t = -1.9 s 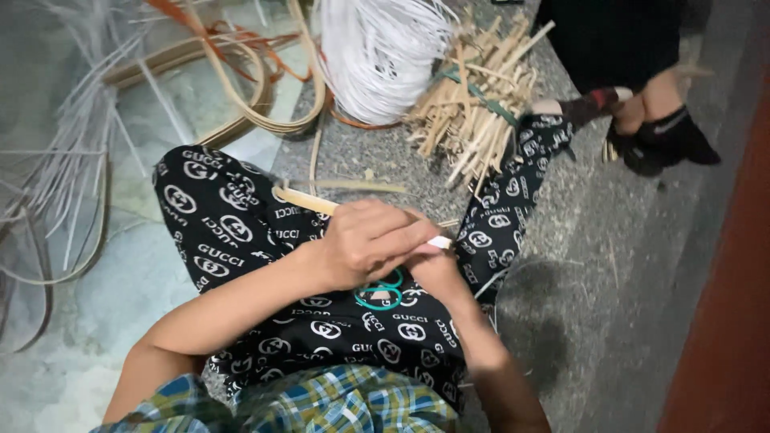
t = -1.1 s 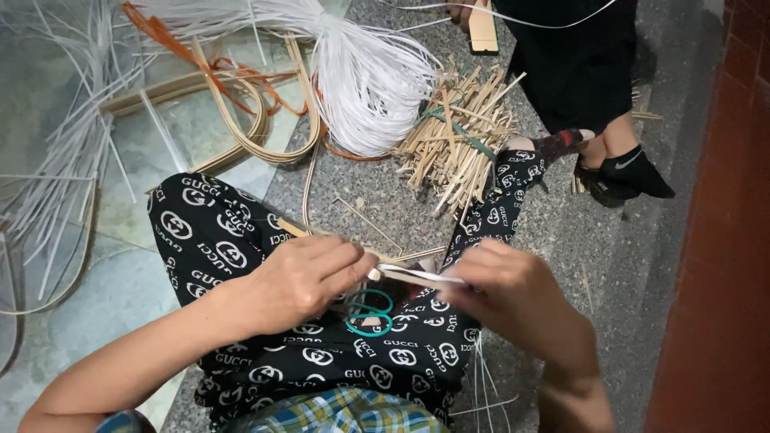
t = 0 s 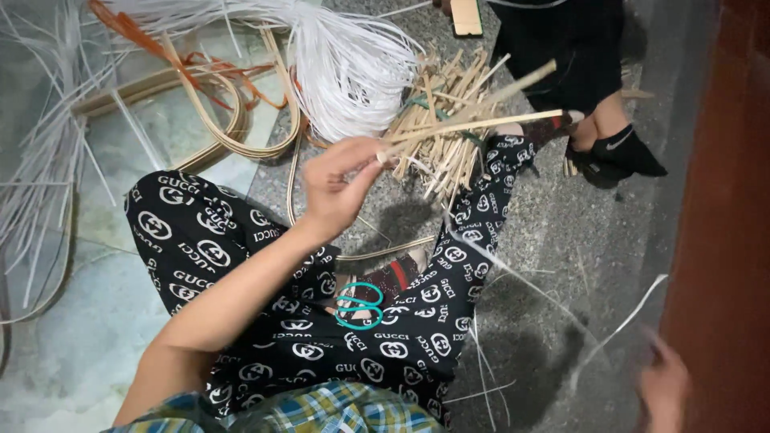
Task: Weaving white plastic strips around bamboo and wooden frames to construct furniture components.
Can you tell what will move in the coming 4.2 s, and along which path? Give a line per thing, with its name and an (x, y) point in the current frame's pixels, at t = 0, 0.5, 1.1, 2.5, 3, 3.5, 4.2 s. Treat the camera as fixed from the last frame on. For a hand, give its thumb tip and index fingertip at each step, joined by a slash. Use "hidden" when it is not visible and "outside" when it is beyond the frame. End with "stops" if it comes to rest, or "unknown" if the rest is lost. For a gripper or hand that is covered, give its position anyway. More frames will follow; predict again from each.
bent bamboo frame: (421, 133) (415, 165) (423, 134) (424, 178) (430, 167) (420, 137) (436, 184)
white plastic strip: (493, 259) (402, 188) (415, 178) (448, 152) (413, 198) (413, 167) (452, 218)
left hand: (375, 160)/(383, 147) (383, 195)/(391, 179) (395, 215)/(400, 196) (376, 194)/(388, 177) (388, 196)/(397, 182) (388, 202)/(398, 185) (398, 197)/(406, 184)
right hand: (638, 349)/(642, 337) (414, 196)/(408, 184) (412, 182)/(412, 176) (520, 133)/(514, 125) (413, 208)/(406, 205) (437, 155)/(438, 152) (471, 194)/(460, 172)

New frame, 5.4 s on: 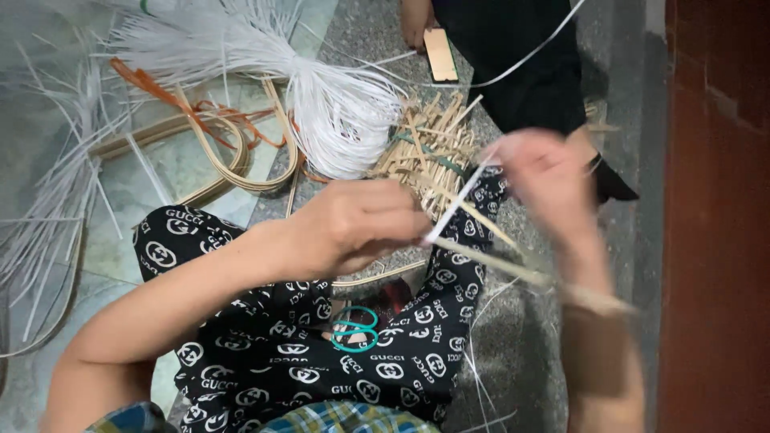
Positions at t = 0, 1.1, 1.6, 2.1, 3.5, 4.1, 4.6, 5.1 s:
bent bamboo frame: (457, 249) (455, 246) (445, 245) (449, 243) (374, 104) (455, 187) (447, 265) (429, 210)
white plastic strip: (460, 198) (442, 218) (431, 218) (428, 237) (437, 234) (424, 214) (449, 212) (478, 226)
left hand: (406, 241)/(418, 229) (397, 245)/(407, 230) (382, 242)/(396, 229) (389, 243)/(403, 232) (323, 161)/(332, 145) (387, 214)/(412, 192) (406, 263)/(396, 246) (393, 223)/(391, 205)
right hand: (501, 154)/(488, 163) (466, 202)/(458, 204) (462, 208)/(457, 214) (463, 227)/(453, 229) (539, 319)/(528, 318) (428, 238)/(427, 215) (479, 176)/(471, 179) (475, 306)/(457, 299)

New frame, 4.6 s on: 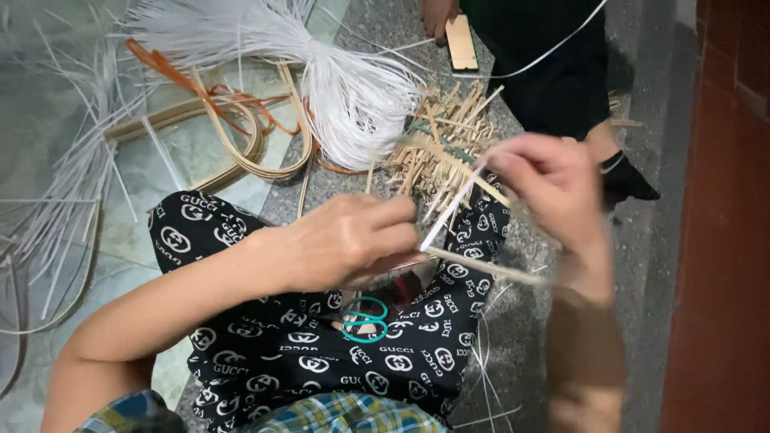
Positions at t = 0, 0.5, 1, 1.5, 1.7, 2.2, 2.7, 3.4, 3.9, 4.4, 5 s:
bent bamboo frame: (451, 256) (435, 199) (441, 186) (459, 232) (436, 170) (434, 174) (428, 176) (451, 234) (432, 230) (413, 203) (399, 184)
white plastic strip: (455, 202) (485, 216) (499, 212) (452, 202) (422, 255) (410, 256) (403, 251) (505, 208) (504, 216) (441, 217) (392, 246)
left hand: (410, 253)/(400, 236) (397, 212)/(395, 193) (402, 208)/(406, 190) (408, 251)/(419, 231) (382, 195)/(413, 168) (385, 197)/(407, 171) (384, 198)/(400, 177) (410, 232)/(421, 211) (404, 226)/(415, 210) (380, 209)/(393, 189) (376, 192)/(375, 175)
right hand: (487, 165)/(478, 169) (480, 297)/(461, 290) (577, 233)/(562, 215) (484, 197)/(473, 191) (445, 314)/(428, 321) (426, 321)/(418, 327) (419, 302)/(412, 307) (519, 207)/(507, 232) (516, 241)/(498, 254) (475, 268)/(460, 277) (399, 305)/(404, 329)

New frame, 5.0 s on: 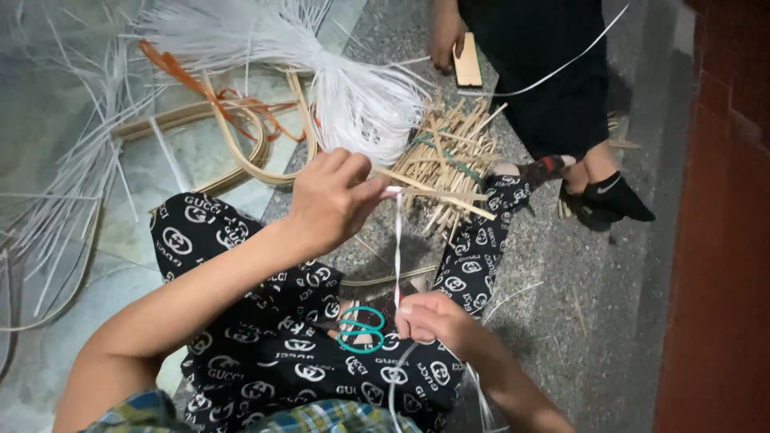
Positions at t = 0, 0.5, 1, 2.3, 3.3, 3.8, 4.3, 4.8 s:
bent bamboo frame: (411, 191) (408, 185) (450, 193) (437, 227) (444, 266) (455, 244) (450, 261) (445, 265)
white plastic strip: (398, 253) (421, 247) (500, 332) (423, 266) (471, 348) (434, 301) (441, 285) (425, 301)
left hand: (388, 198)/(388, 181) (355, 188)/(376, 176) (406, 200)/(425, 188) (402, 235)/(423, 219) (419, 270)/(432, 254) (435, 247)/(442, 237) (420, 264)/(440, 250) (411, 267)/(436, 252)
right hand: (403, 312)/(406, 337) (476, 319)/(466, 322) (511, 311)/(514, 289) (435, 303)/(420, 317) (453, 280)/(442, 293) (526, 422)/(527, 426) (441, 305)/(437, 293) (430, 335)/(416, 342)

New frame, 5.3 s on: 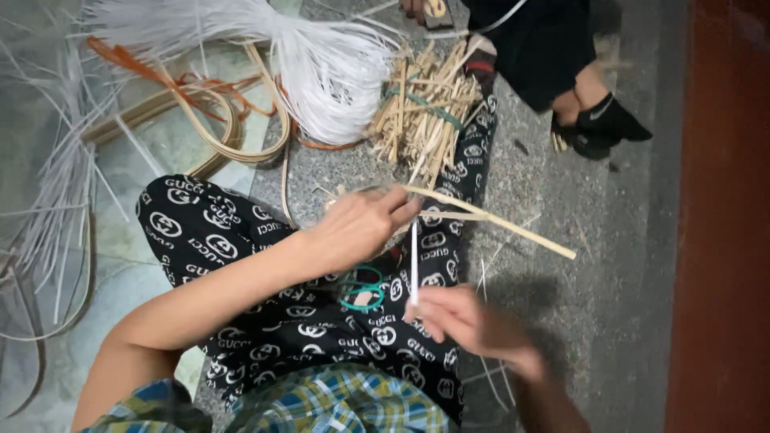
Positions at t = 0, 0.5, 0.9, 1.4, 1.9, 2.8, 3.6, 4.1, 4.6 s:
bent bamboo frame: (415, 190) (417, 193) (425, 200) (423, 211) (413, 200) (424, 210) (408, 198) (398, 190) (403, 192)
white plastic strip: (415, 261) (419, 266) (428, 253) (426, 257) (421, 256) (428, 249) (448, 244) (452, 246) (442, 271)
left hand: (394, 225)/(414, 203) (402, 236)/(419, 214) (411, 244)/(423, 227) (413, 247)/(423, 232) (411, 245)/(417, 231) (419, 240)/(424, 227) (404, 258)/(422, 241) (407, 253)/(418, 240) (412, 254)/(419, 241)
right hand: (425, 297)/(415, 306) (431, 305)/(425, 315) (440, 275)/(433, 276) (438, 273)/(432, 278) (430, 270)/(430, 279) (429, 265)/(419, 259) (479, 252)/(463, 261) (469, 272)/(466, 277) (445, 323)/(440, 338)

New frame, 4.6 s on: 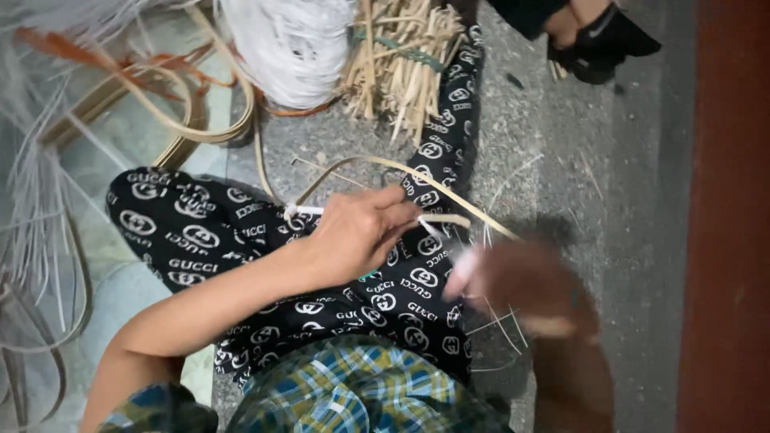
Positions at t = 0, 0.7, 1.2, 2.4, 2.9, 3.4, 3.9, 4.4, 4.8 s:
bent bamboo frame: (395, 165) (418, 188) (403, 185) (411, 168) (404, 158) (397, 159) (397, 169) stops
white plastic strip: (445, 244) (442, 266) (434, 225) (423, 252) (422, 248) (420, 253) (420, 260) (426, 258) (427, 247)
right hand: (452, 298)/(448, 314) (494, 322)/(469, 309) (460, 236)/(461, 238) (430, 282)/(422, 288) (430, 274)/(426, 279) (429, 273)/(424, 283) (429, 295)/(425, 302) (433, 274)/(427, 284) (434, 268)/(421, 261)

